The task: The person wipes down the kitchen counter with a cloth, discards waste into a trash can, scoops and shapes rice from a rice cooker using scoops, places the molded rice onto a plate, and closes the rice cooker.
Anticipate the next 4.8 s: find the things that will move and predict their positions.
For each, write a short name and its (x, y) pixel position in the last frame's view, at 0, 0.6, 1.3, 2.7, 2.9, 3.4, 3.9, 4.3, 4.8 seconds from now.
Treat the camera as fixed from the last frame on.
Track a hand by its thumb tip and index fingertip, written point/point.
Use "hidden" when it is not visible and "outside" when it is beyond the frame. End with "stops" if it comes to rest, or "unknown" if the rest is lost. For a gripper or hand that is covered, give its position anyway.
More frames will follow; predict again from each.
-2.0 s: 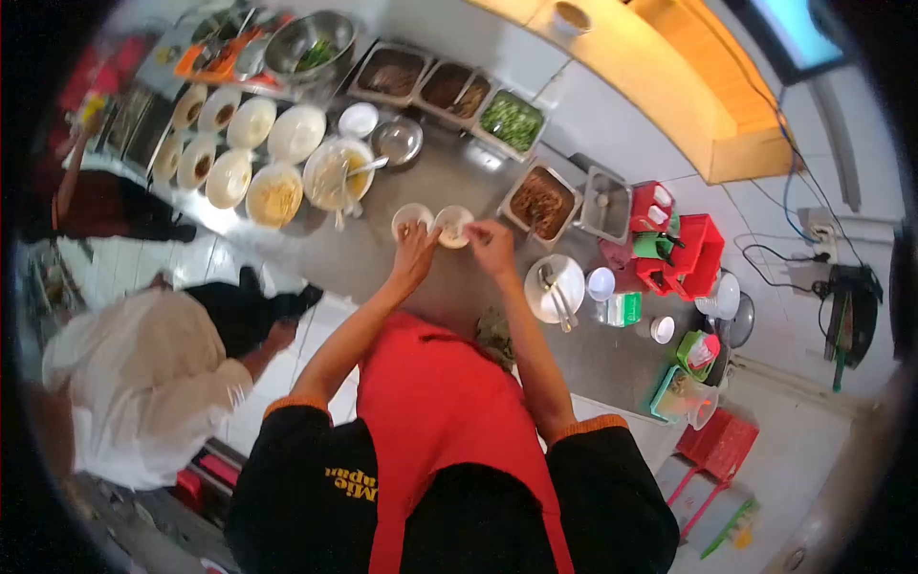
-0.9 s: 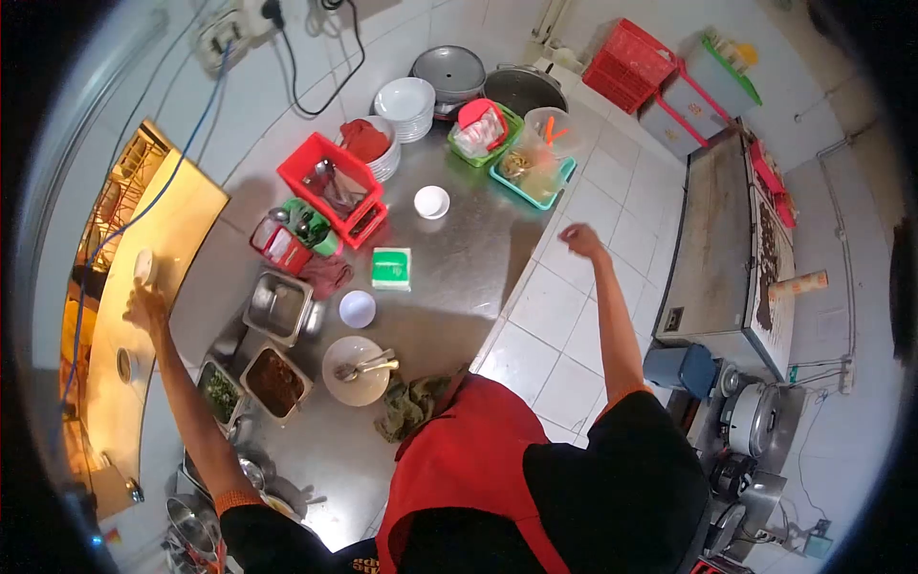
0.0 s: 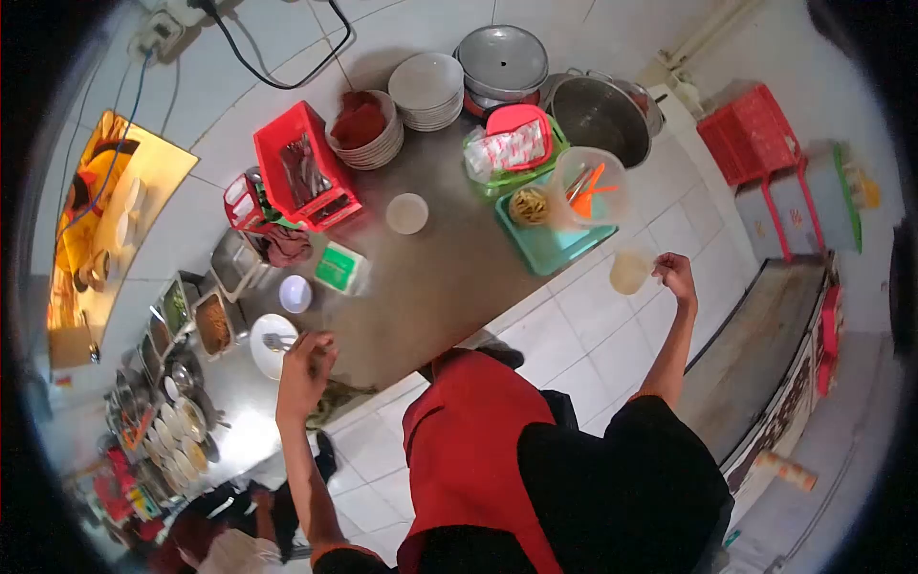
clear plastic measuring jug: (630, 271) (596, 138) hidden (136, 242) (118, 250) (120, 236) (127, 219) (123, 216) (118, 219)
left hand: (332, 352)/(329, 339) (543, 489)/(540, 485) (540, 403)/(536, 403) (248, 410)/(246, 413) stops
right hand: (656, 266)/(656, 263) (606, 142)/(608, 133) (593, 160)/(590, 155) (140, 226)/(148, 224) (117, 236)/(124, 235) (107, 222)/(114, 219) (115, 207)/(122, 199) (111, 204)/(117, 194) (105, 205)/(111, 199)

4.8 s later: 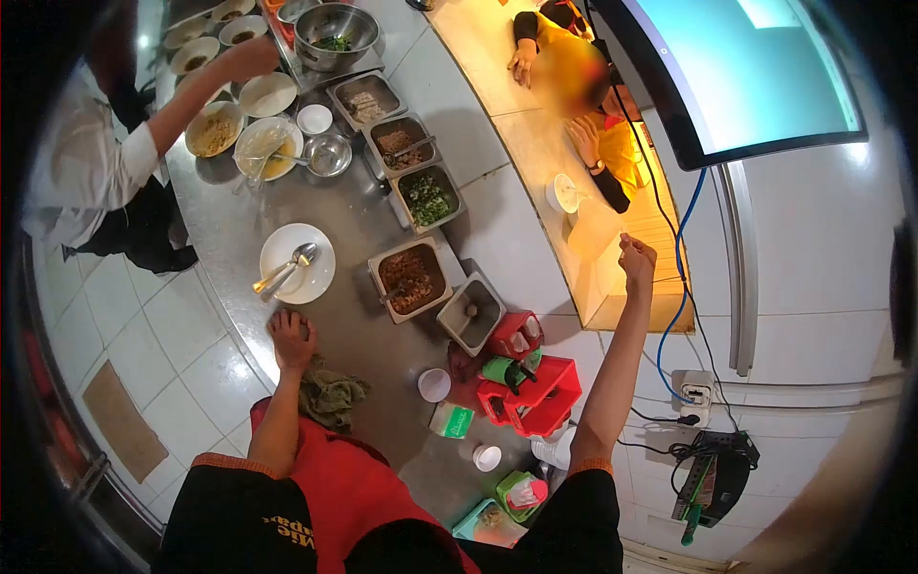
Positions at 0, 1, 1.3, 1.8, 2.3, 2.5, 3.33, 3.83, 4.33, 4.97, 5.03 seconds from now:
clear plastic measuring jug: (594, 231) (605, 260) (605, 257) (605, 257) (609, 256) (615, 258) (448, 515) (472, 527) (475, 528) hidden hidden
olive green cloth: (331, 397) (331, 397) (331, 397) (331, 397) (331, 397) (331, 397) (331, 397) (337, 405) (331, 394) (343, 358) (337, 353)
left hand: (308, 322)/(300, 321) (308, 324)/(302, 323) (309, 325)/(301, 324) (309, 325)/(302, 324) (309, 324)/(299, 321) (313, 318)/(305, 317) (307, 325)/(300, 322) (339, 431)/(334, 418) (341, 429)/(331, 401) (320, 373)/(326, 353) (308, 367)/(311, 348)
right hand: (622, 234)/(620, 241) (633, 256)/(631, 261) (633, 251)/(632, 253) (631, 249)/(635, 249) (637, 249)/(640, 247) (645, 264)/(644, 263) (463, 540)/(469, 538) (471, 549)/(474, 546) (405, 539)/(398, 540) (323, 382)/(342, 358) (320, 374)/(340, 352)

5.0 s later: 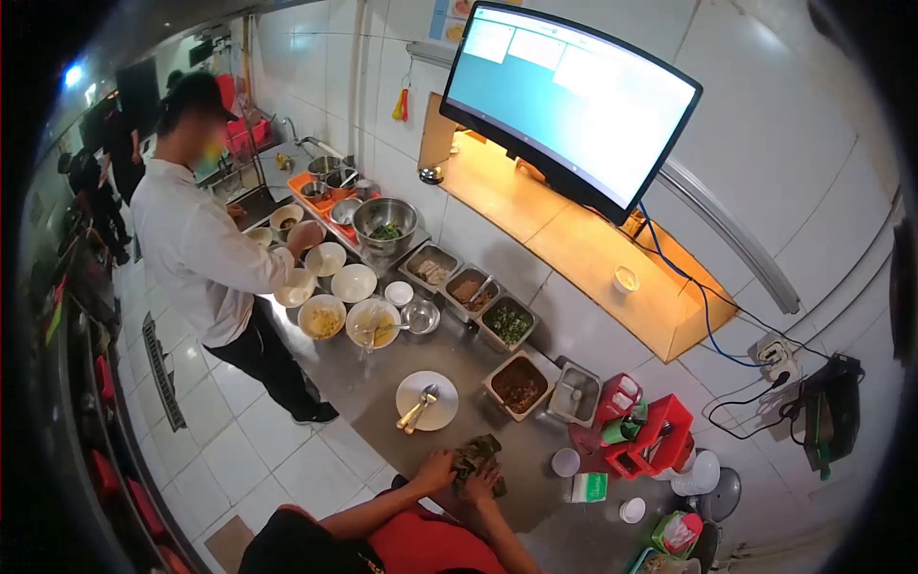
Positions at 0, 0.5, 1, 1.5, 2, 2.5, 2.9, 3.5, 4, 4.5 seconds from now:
olive green cloth: (476, 462) (467, 465) (486, 471) (485, 471) (492, 465) (488, 455) (446, 455) (438, 455) (436, 472) (535, 491)
left hand: (455, 472)/(455, 457) (455, 485)/(458, 474) (483, 113)/(462, 77) (484, 95)/(465, 56) (456, 497)/(452, 491) (433, 503)/(426, 495) (430, 505)/(427, 492) (415, 490)/(409, 487) (354, 572)/(351, 572) (357, 550)/(357, 554)
right hand: (466, 483)/(478, 461) (457, 492)/(458, 472) (479, 495)/(494, 473) (475, 495)/(491, 474) (478, 480)/(501, 458) (484, 460)/(493, 458) (444, 464)/(455, 453) (428, 457)/(432, 448) (434, 475)/(437, 469) (538, 498)/(545, 494)

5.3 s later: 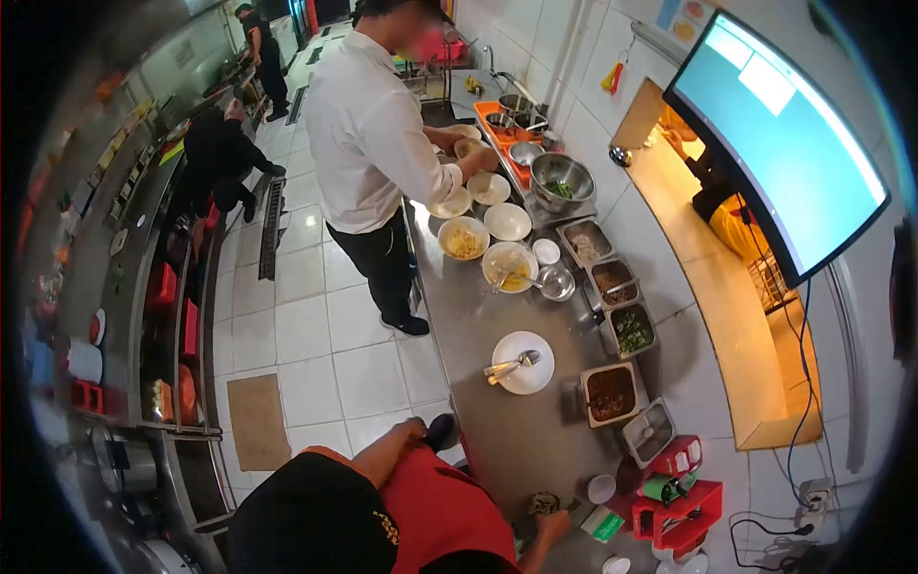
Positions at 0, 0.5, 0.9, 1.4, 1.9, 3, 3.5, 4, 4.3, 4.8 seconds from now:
olive green cloth: (545, 507) (554, 473) (546, 461) stops
left hand: (422, 436)/(419, 432) (415, 443)/(410, 443) (414, 428)/(410, 429) (412, 423)/(407, 421) (427, 422)/(417, 420) (441, 427)/(438, 423) (435, 424)/(427, 419) stops
right hand: (539, 516)/(552, 517) (555, 481)/(580, 476) (528, 467)/(550, 459) (523, 465)/(542, 462) (528, 461)/(544, 462) (533, 452)/(547, 456) (532, 455)/(546, 456) (530, 453)/(548, 455) (536, 454)/(547, 455) (538, 457)/(549, 455)

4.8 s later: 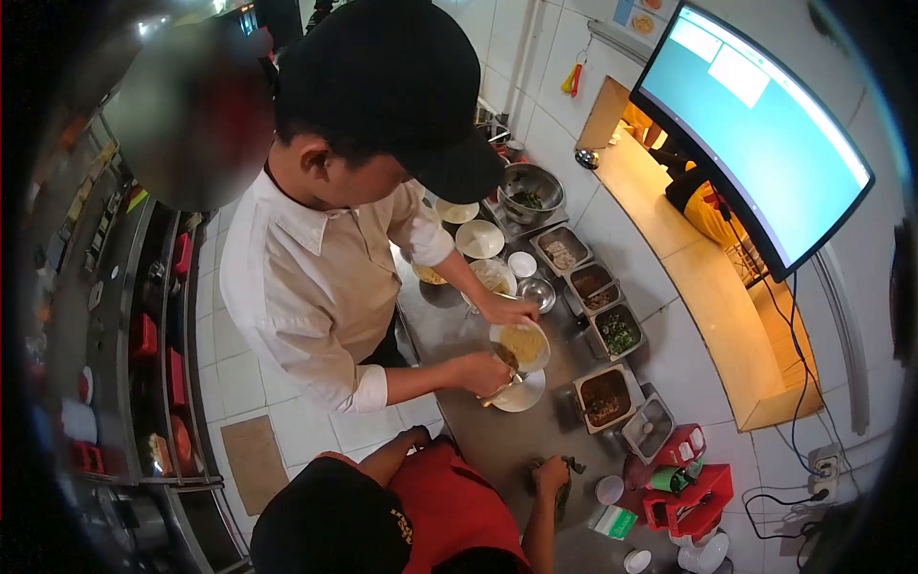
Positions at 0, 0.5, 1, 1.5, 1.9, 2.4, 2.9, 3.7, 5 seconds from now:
olive green cloth: (555, 475) (554, 476) (554, 476) (543, 470) (524, 478) (537, 489) (548, 496) (558, 496) (568, 492)
left hand: (429, 454)/(425, 449) (453, 431)/(451, 431) (429, 446)/(429, 444) (427, 446)/(431, 441) (437, 456)/(439, 451) (435, 538)/(438, 534) outside (405, 551)/(405, 552) (402, 541)/(402, 540)
right hand: (542, 470)/(552, 466) (536, 467)/(550, 466) (542, 468)/(549, 468) (536, 466)/(550, 465) (530, 466)/(550, 466) (515, 478)/(542, 472) (518, 477)/(547, 467) (519, 490)/(553, 465) (520, 490)/(555, 465)

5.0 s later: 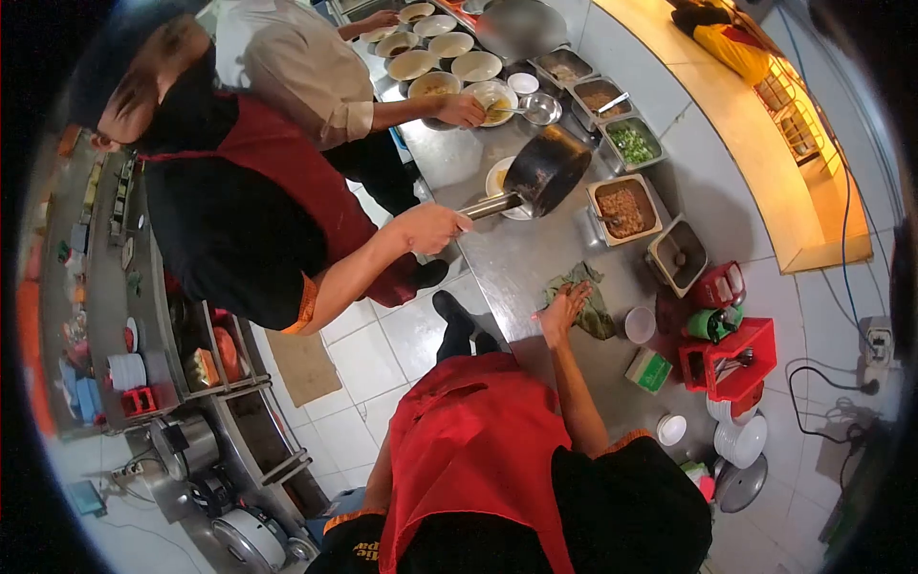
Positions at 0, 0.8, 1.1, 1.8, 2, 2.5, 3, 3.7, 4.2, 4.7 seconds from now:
olive green cloth: (581, 301) (591, 303) (593, 305) (592, 280) (567, 258) (527, 172) stops
steel mixing bowl of greens: (522, 23) (522, 23) (522, 23) (522, 23) (522, 23) (522, 23) (520, 41) (522, 184) (541, 181) (537, 183)
metal tongs: hidden hidden hidden hidden hidden hidden hidden (511, 175) (533, 173) (553, 188)
left hand: (420, 389)/(422, 389) (450, 229)/(453, 234) (448, 234)/(453, 239) (300, 262)/(296, 260) (394, 288)/(387, 294) (492, 24)/(499, 41) (500, 51)/(495, 51) (473, 190)/(475, 179) (497, 177)/(489, 163) (490, 179)/(487, 165)
right hand: (537, 314)/(573, 283) (537, 315)/(575, 283) (538, 316)/(575, 284) (538, 310)/(574, 282) (531, 309)/(562, 287) (539, 268)/(541, 266) (535, 190)/(534, 184) (533, 150)/(538, 151) (581, 223)/(591, 223) (544, 191)/(557, 187)

